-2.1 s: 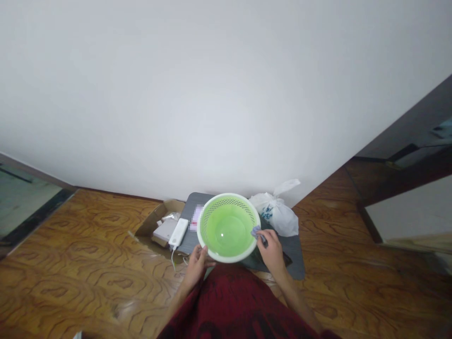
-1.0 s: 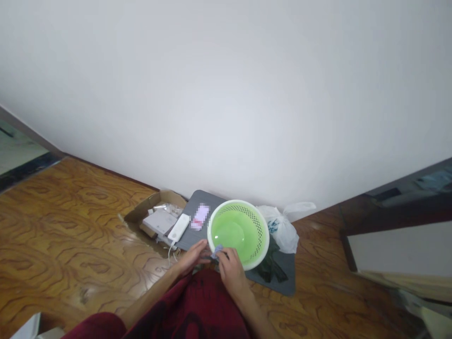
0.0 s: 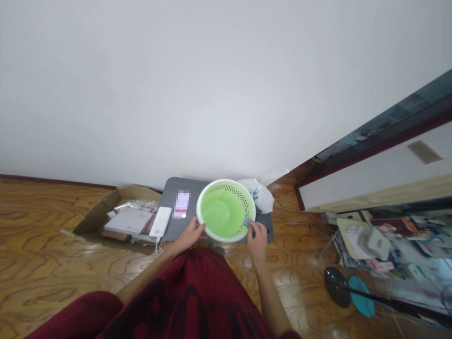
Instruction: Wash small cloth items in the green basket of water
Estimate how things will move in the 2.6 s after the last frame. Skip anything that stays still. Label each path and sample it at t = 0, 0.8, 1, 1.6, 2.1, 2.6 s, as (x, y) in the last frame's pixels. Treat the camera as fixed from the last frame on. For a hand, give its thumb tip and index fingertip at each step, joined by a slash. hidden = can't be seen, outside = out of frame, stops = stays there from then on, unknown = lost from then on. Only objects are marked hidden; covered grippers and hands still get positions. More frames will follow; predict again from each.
small gray-purple cloth: (247, 222) (252, 217) (252, 198) (211, 184) (217, 181) (251, 203)
left hand: (210, 222)/(204, 222) (210, 222)/(194, 212) (210, 221)/(195, 211) (209, 220)/(198, 213) (210, 220)/(204, 222) (208, 220)/(202, 222)
right hand: (252, 226)/(248, 222) (255, 220)/(251, 217) (255, 202)/(251, 199) (214, 183)/(207, 185) (221, 179)/(214, 180) (255, 206)/(249, 204)

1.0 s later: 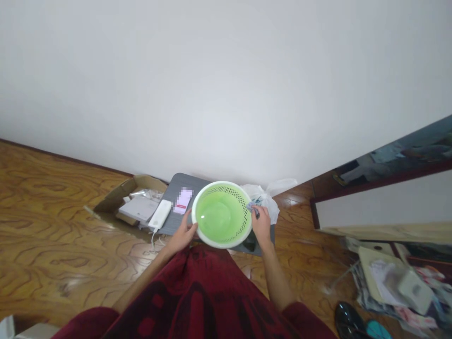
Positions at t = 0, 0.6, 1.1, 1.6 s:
small gray-purple cloth: (251, 206) (211, 185) (218, 183) (249, 211)
left hand: (202, 222)/(191, 210) (202, 221)/(194, 212) (203, 221)/(198, 222) (202, 221)/(196, 222)
right hand: (255, 210)/(251, 207) (214, 184)/(207, 185) (222, 181)/(215, 181) (254, 215)/(248, 211)

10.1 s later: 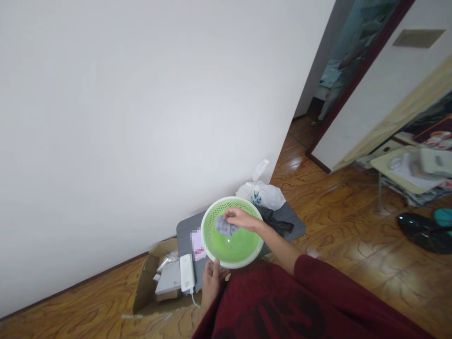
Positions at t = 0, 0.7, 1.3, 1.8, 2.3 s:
small gray-purple cloth: (225, 226) (287, 220) (285, 217) stops
crumpled black bag: (277, 222) (277, 222) (277, 222) (279, 225) (275, 231)
right hand: (226, 223)/(222, 221) (290, 218)/(289, 215) (288, 217)/(288, 216) (281, 228)/(282, 221) (267, 227)/(267, 227)

